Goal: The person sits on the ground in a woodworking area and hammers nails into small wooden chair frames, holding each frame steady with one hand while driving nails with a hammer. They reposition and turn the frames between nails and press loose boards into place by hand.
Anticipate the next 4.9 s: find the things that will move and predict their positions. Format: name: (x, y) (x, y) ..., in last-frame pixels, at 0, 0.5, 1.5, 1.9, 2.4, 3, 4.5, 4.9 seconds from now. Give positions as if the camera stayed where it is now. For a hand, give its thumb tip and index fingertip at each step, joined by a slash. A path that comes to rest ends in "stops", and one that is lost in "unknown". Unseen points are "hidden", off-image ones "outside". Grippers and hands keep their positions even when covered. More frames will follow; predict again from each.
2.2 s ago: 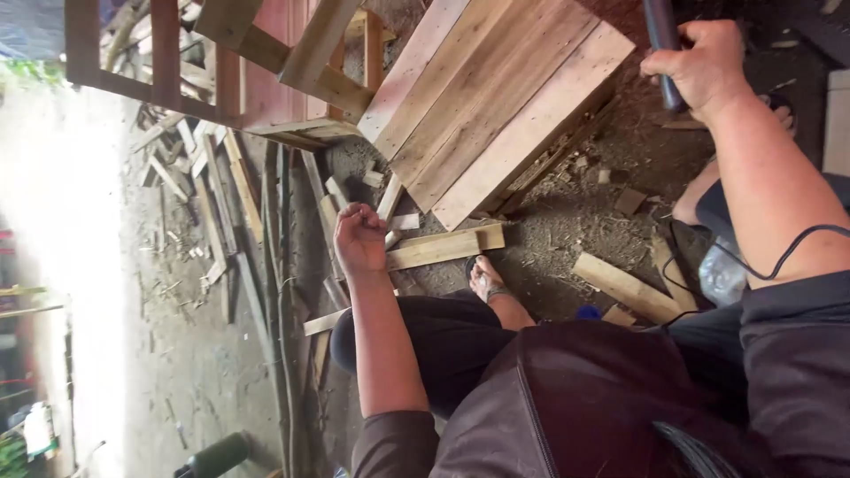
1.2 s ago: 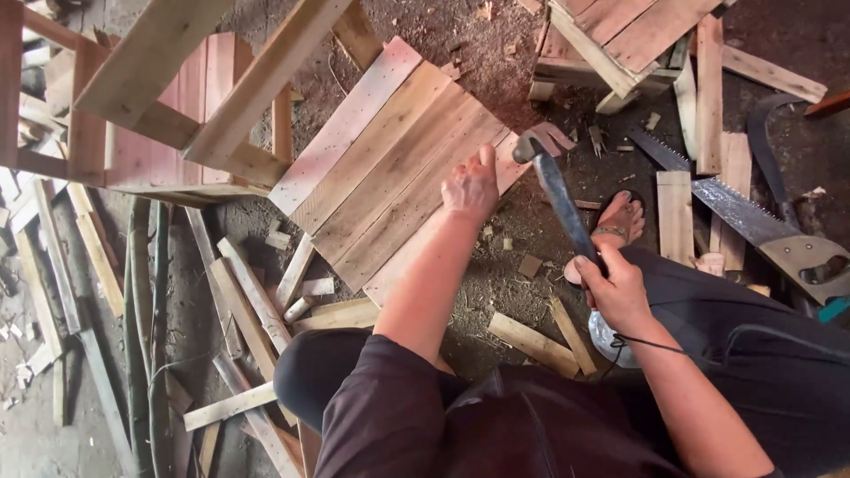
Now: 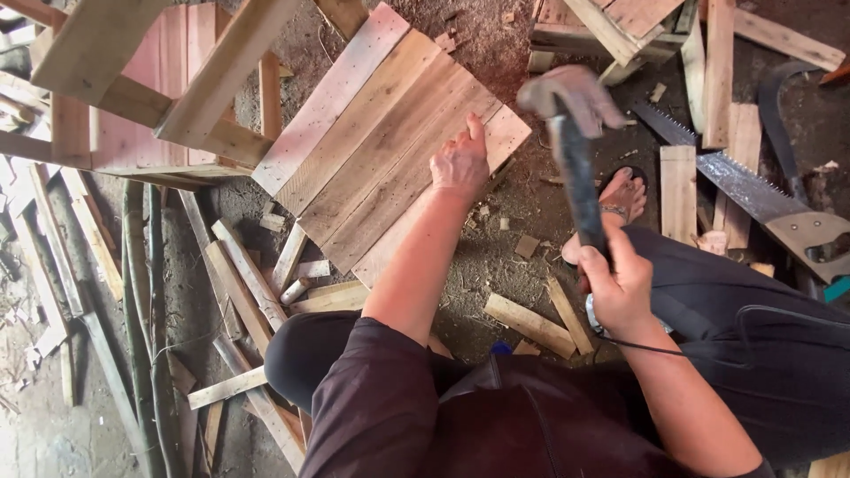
claw hammer with dark handle: (578, 170) (564, 178) (585, 157) (572, 167) (500, 195) (376, 269) (443, 223) (451, 221)
left hand: (468, 150)/(467, 118) (467, 154)/(466, 120) (366, 270)/(366, 270) (370, 286)/(375, 298) (407, 322)/(399, 299) (414, 312)/(396, 293) (372, 252)/(369, 255) (367, 254)/(367, 253)
right hand: (581, 245)/(579, 221) (577, 238)/(574, 219) (562, 246)/(578, 236) (552, 251)/(566, 240) (501, 284)/(511, 268) (410, 342)/(408, 314) (463, 303)/(465, 285) (466, 304)/(469, 285)

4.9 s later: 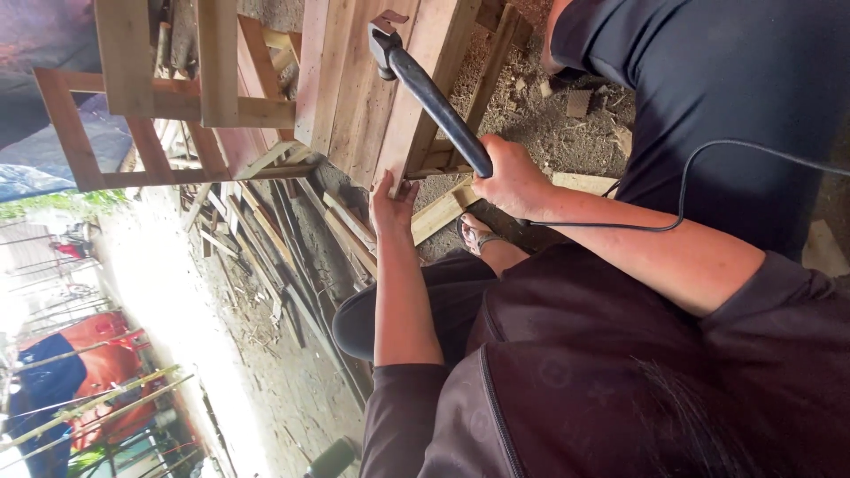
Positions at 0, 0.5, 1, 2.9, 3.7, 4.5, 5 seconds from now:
claw hammer with dark handle: (432, 100) (441, 96) (432, 147) outside (722, 33) (682, 61) (656, 77)
small wooden chair with tan slatted seat: (325, 66) (325, 66) (325, 66) (325, 66) (325, 66) (325, 66) (285, 49)
left hand: (387, 173)/(389, 172) (366, 179)/(374, 176) (347, 174)/(356, 175) (482, 114)/(441, 41) (475, 84)/(450, 32) (355, 104)/(332, 64) (304, 163)/(311, 167)
right hand: (474, 185)/(475, 165) (480, 181)/(478, 160) (495, 200)/(500, 184) (789, 95)/(803, 60) (714, 132)/(717, 118) (661, 148)/(671, 137) (645, 157)/(649, 139)

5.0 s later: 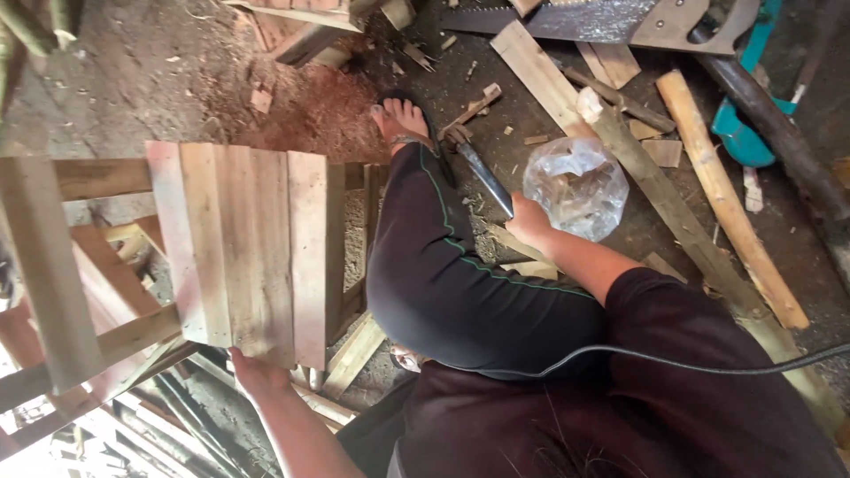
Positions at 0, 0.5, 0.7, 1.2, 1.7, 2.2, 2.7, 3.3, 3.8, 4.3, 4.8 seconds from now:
claw hammer with dark handle: (483, 173) (478, 183) (476, 179) (478, 185) (461, 176) (440, 165) (440, 165) (440, 165) (440, 165) (440, 165) hidden
small wooden chair with tan slatted seat: (186, 252) (200, 251) (202, 249) (217, 256) (238, 238) (222, 274) (221, 262) (231, 281) (269, 257) (247, 279) (223, 276)
left hand: (232, 351)/(244, 344) (237, 337)/(257, 326) (236, 332)/(253, 323) (253, 343)/(274, 328) (270, 317)/(288, 306) (246, 365)/(268, 350) (255, 359)/(269, 348) (257, 374)/(276, 367) (292, 361)/(309, 350) (229, 383)/(252, 356) (226, 363)/(256, 344)
right hand: (514, 222)/(510, 206) (514, 223)/(515, 207) (518, 216)/(517, 202) (523, 214)/(521, 198) (551, 156)/(546, 146) (506, 132)/(505, 113) (476, 87)/(478, 77) outside unknown

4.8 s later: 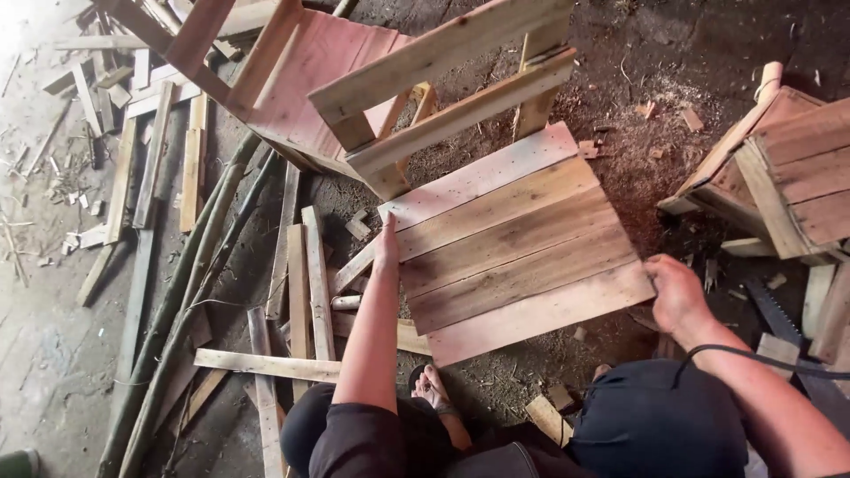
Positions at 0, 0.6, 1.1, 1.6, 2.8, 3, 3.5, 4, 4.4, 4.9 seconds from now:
small wooden chair with tan slatted seat: (485, 193) (528, 208) (537, 203) (565, 220) stops
left hand: (388, 214)/(394, 224) (430, 273)/(446, 271) (430, 276)/(448, 276) (448, 289)/(454, 280) (465, 284)/(467, 287) (460, 287)/(461, 282) (440, 275)/(438, 268) (468, 286)/(458, 275) (463, 281)/(459, 271) (478, 287)/(476, 278)
right hand: (652, 268)/(644, 264) (715, 198)/(714, 198) (733, 188)/(741, 190) (515, 248)/(511, 238) (485, 261)/(487, 257) (483, 263)/(482, 261) (483, 263)/(486, 257) (481, 265)/(486, 267) (471, 270)/(475, 270) (467, 267)/(469, 267)

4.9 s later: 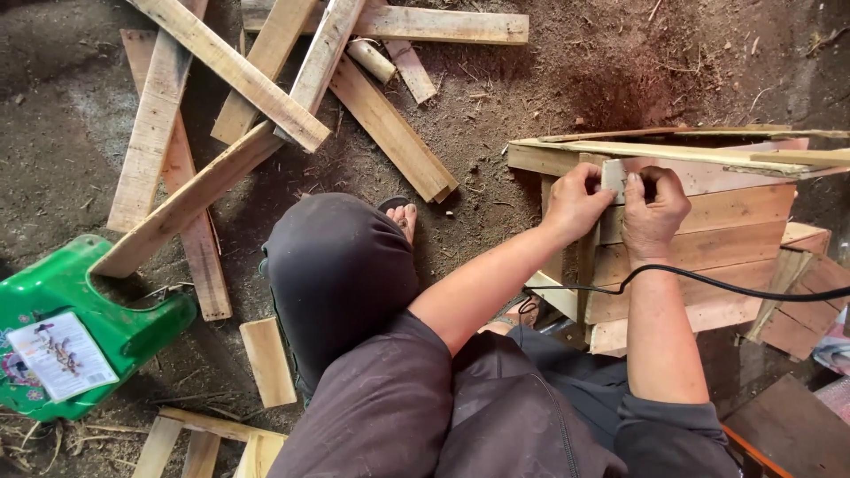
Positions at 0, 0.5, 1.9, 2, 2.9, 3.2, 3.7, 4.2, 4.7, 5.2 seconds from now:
claw hammer with dark handle: hidden hidden hidden hidden (583, 330) (577, 337) (641, 379) (748, 448) (704, 262) (677, 247)
left hand: (611, 196)/(604, 181) (614, 185)/(620, 174) (612, 172)/(614, 172) (611, 169)/(614, 174) (620, 189)/(621, 187) (610, 167)/(603, 168) (645, 176)/(652, 174) (630, 169)/(626, 167) (625, 169)/(614, 169) (624, 171)/(618, 167)
right hand: (633, 171)/(639, 175) (628, 172)/(632, 174) (624, 171)/(625, 176) (625, 172)/(628, 175) (587, 367)/(586, 363) (559, 344)/(555, 343) (622, 360)/(612, 353) (790, 416)/(777, 410) (693, 268)/(694, 246) (675, 250)/(668, 232)

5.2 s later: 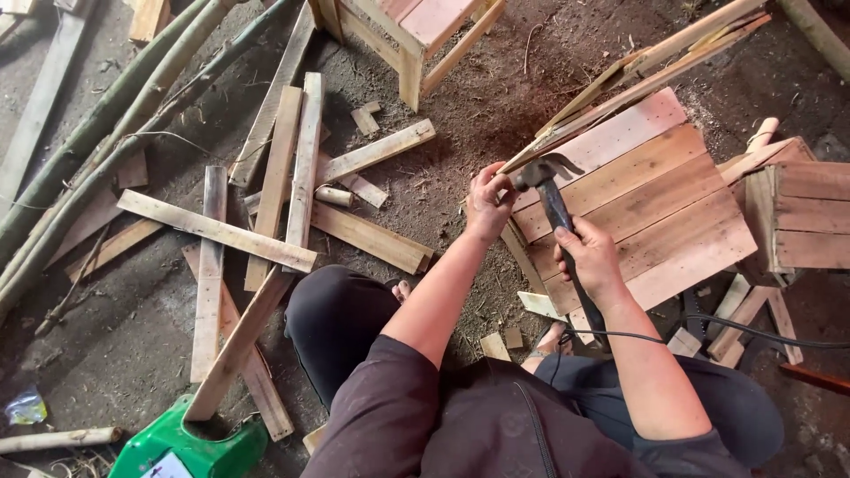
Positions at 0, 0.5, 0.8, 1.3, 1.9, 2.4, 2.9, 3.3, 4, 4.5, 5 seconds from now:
claw hammer with dark handle: (562, 226) (568, 223) (571, 222) (582, 232) (567, 234) (556, 237) (563, 235) (561, 233) (557, 229) (564, 231) (570, 229)
left hand: (519, 191)/(513, 190) (515, 197)/(510, 193) (519, 194)/(514, 190) (501, 191)/(490, 192) (515, 192)/(508, 206) (513, 189)/(505, 202) (517, 193)/(510, 201) (521, 193)/(511, 201) (514, 194)/(506, 203) (509, 193)/(512, 197) (511, 192)/(514, 200)
right hand: (560, 228)/(558, 218) (566, 230)/(565, 223) (568, 231)/(564, 222) (581, 237)/(578, 233) (563, 239)/(563, 241) (552, 240)/(552, 245) (559, 242)/(561, 231) (558, 242)/(560, 230) (556, 237)/(552, 235) (562, 243)/(558, 240) (565, 245)/(564, 236)

